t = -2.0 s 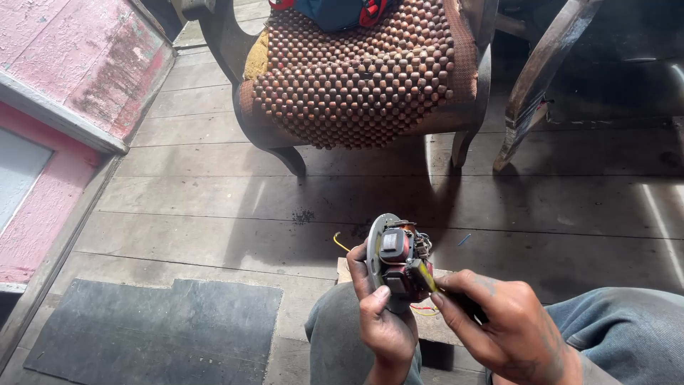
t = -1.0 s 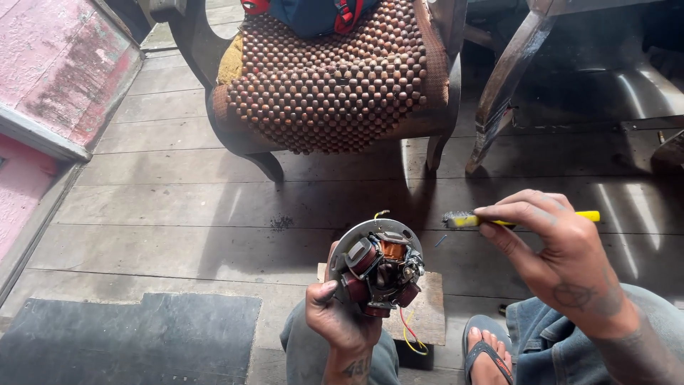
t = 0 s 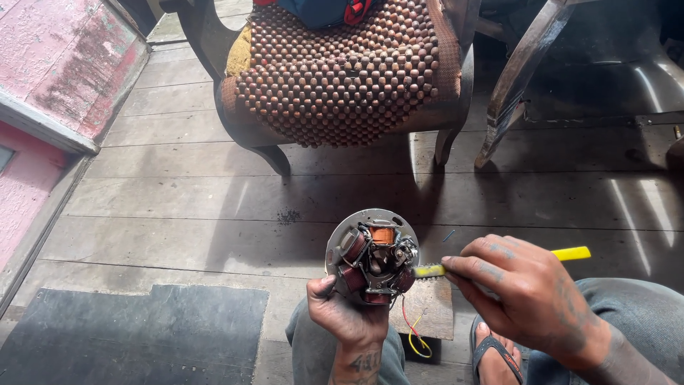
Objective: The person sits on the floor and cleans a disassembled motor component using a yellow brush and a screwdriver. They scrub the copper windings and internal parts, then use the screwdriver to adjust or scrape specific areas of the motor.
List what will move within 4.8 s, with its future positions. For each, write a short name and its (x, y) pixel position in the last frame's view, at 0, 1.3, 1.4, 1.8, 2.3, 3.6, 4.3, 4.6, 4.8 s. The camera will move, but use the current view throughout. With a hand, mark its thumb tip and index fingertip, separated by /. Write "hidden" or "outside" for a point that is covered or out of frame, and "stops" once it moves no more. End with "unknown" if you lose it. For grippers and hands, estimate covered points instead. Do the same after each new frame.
round motor stator with copper coils: (372, 258) (361, 261) (359, 260) (358, 262) (361, 263) (348, 260) (364, 258) stops
yellow toothbrush: (500, 263) (481, 272) (480, 272) (478, 269) (483, 263) (460, 274) (494, 231) (493, 236) (498, 232)
left hand: (331, 276)/(349, 236) (330, 296)/(327, 250) (329, 295)/(326, 252) (327, 299)/(320, 256) (333, 299)/(329, 254) (320, 282)/(332, 238) (331, 281)/(339, 238) (334, 284)/(334, 252) (337, 279)/(350, 246)
right hand: (453, 275)/(447, 263) (433, 273)/(430, 264) (430, 272)/(427, 264) (430, 269)/(426, 260) (435, 267)/(429, 257) (412, 293)/(414, 291) (444, 251)/(439, 248) (443, 264)/(434, 266) (449, 253)/(439, 257)

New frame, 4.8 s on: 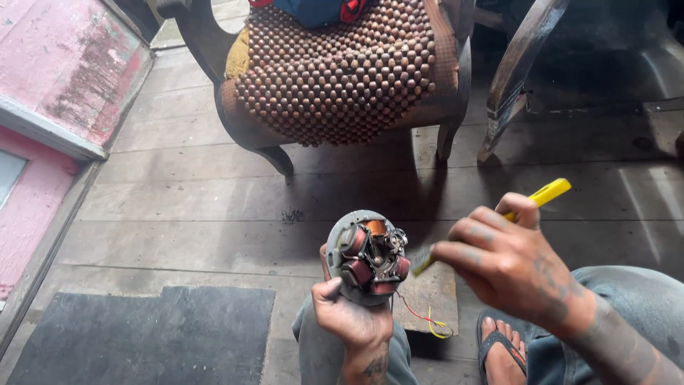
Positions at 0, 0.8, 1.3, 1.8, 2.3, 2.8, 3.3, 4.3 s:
yellow toothbrush: (494, 227) (475, 245) (483, 236) (492, 227) (493, 225) (470, 244) (473, 261) (408, 349)
left hand: (337, 278)/(350, 244) (345, 272)/(357, 241) (349, 271)/(358, 238) (339, 268)/(344, 231) (329, 271)/(340, 237) (328, 266)/(344, 239) (320, 271)/(338, 240) (314, 273)/(325, 264)
right hand: (446, 249)/(436, 253) (429, 271)/(423, 276) (445, 257)/(433, 270) (444, 252)/(438, 252) (443, 243)/(443, 242) (427, 269)/(423, 260) (431, 268)/(428, 260) (417, 351)/(406, 343)

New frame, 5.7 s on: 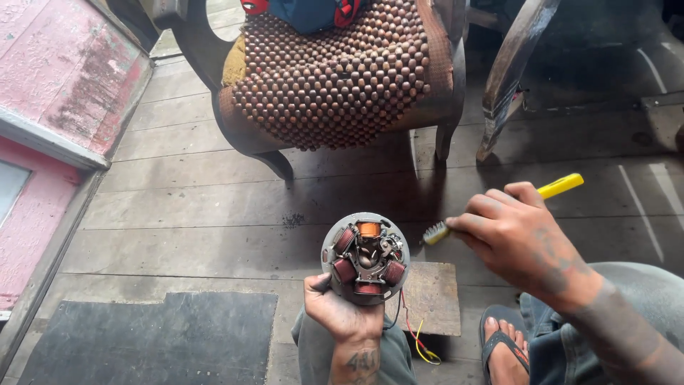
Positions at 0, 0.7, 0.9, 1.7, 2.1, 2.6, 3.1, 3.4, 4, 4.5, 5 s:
round motor stator with copper coils: (366, 258) (371, 256) (370, 257) (374, 259) (364, 255) (366, 255) (404, 272) (400, 267) (403, 269) (389, 269) (370, 283)
yellow toothbrush: (502, 210) (467, 251) (514, 212) (522, 215) (431, 259) (428, 249) (471, 231) (484, 210) (584, 184) (501, 253) (462, 303)
left hand: (328, 272)/(336, 247) (332, 265)/(345, 245) (331, 263)/(341, 251) (333, 261)/(354, 238) (323, 273)/(336, 245) (326, 273)/(345, 235) (365, 276)/(392, 249) (371, 263)/(398, 234) (369, 257)/(386, 248) (362, 254)/(376, 242) (348, 262)/(352, 254)
right hand: (452, 230)/(454, 230) (425, 278)/(440, 282) (468, 229)/(484, 236) (474, 222)/(485, 218) (425, 263)/(424, 258) (432, 257)/(427, 250) (441, 239)/(432, 232) (453, 217)/(448, 213) (594, 158)/(582, 158) (496, 218)/(489, 205) (452, 286)/(441, 275)

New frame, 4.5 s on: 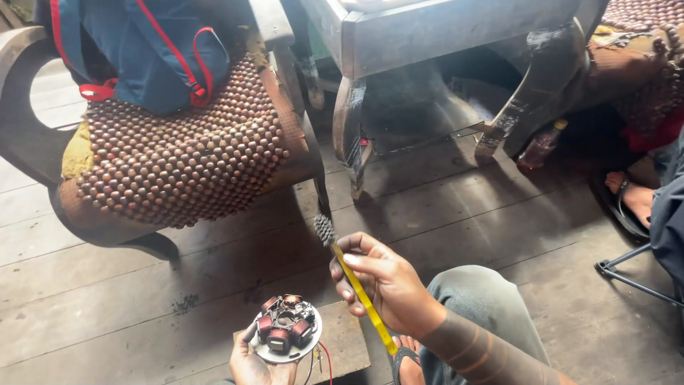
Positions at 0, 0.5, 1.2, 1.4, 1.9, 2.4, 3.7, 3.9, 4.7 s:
round motor stator with copper coils: (285, 328) (267, 350) (258, 349) (264, 353) (293, 349) (315, 355) (301, 340) (301, 340) (309, 343)
yellow toothbrush: (358, 288) (327, 346) (330, 264) (326, 274) (316, 282) (308, 300) (337, 260) (336, 261) (324, 277)
left hand: (255, 322)/(268, 304) (240, 336)/(244, 325) (266, 361)/(258, 325) (273, 371)/(270, 329) (299, 364)/(302, 329) (315, 358)/(306, 350) (310, 367)/(307, 320) (309, 365)/(297, 324) (316, 355)/(311, 339)
right hand: (347, 259)/(341, 249) (316, 333)/(308, 325) (328, 272)/(316, 266) (311, 297)/(298, 302) (301, 309)/(290, 310) (302, 328)/(287, 342) (321, 284)/(312, 288) (319, 284)/(310, 290) (311, 310)/(297, 317)

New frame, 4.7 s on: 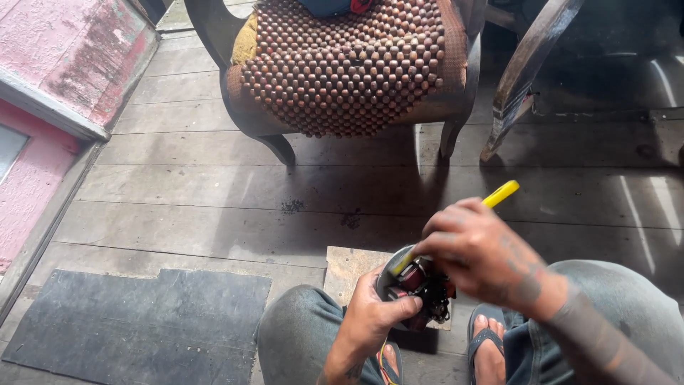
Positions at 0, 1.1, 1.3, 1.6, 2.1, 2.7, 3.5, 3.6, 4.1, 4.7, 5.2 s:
round motor stator with copper coils: (415, 286) (385, 259) (376, 254) (366, 251) (352, 251) (341, 252) (343, 249) (355, 249) (383, 260) (389, 268) (387, 269)
yellow toothbrush: (456, 228) (504, 199) (500, 207) (463, 256) (419, 289) (409, 284) (448, 278) (453, 263) (483, 239) (499, 240) (484, 254)
left hand: (421, 300)/(417, 283) (355, 244)/(362, 240) (328, 237)/(353, 237) (339, 240)/(352, 226) (336, 257)/(335, 234) (327, 257)/(327, 232) (304, 246)/(322, 229) (314, 246)/(329, 233) (337, 248)/(372, 237) (351, 270)/(373, 239) (360, 279)/(369, 248)
right hand: (431, 256)/(415, 256) (478, 206)/(468, 201) (475, 214)/(463, 211) (440, 252)/(428, 241) (396, 267)/(392, 262) (387, 270)/(385, 266) (421, 273)/(417, 261) (432, 265)/(425, 249) (466, 265)/(441, 272) (480, 247)/(470, 235) (463, 261)/(453, 249)

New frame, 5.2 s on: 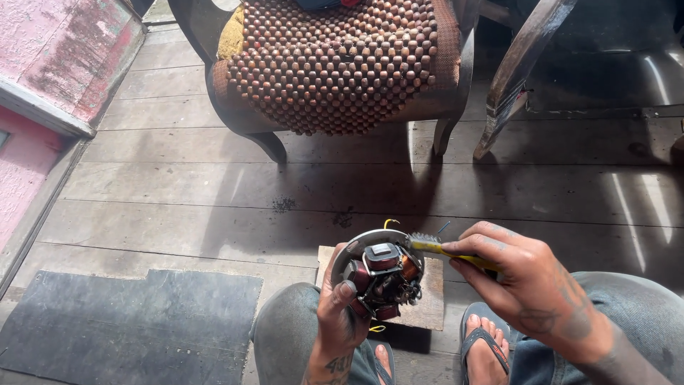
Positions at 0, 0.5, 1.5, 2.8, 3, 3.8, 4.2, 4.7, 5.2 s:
round motor stator with copper coils: (377, 273) (381, 274) (411, 286) (420, 305) (421, 306) (416, 297) (410, 304) (408, 297) (409, 304)
yellow toothbrush: (476, 259) (473, 261) (484, 243) (456, 227) (448, 234) (497, 196) (446, 239) (458, 226) (440, 233)
left hand: (349, 283)/(359, 250) (354, 279)/(367, 245) (391, 294)/(402, 258) (341, 259)/(432, 256) (340, 258)/(431, 260) (335, 264)/(422, 258) (327, 264)/(413, 252) (324, 258)/(414, 247) (332, 257)/(422, 252)
right hand: (454, 266)/(444, 253) (450, 266)/(445, 258) (449, 255)/(434, 246) (426, 254)/(423, 258) (422, 267)/(415, 266) (462, 210)/(445, 211) (416, 265)/(407, 264) (424, 248)/(417, 251) (422, 261)/(406, 265)

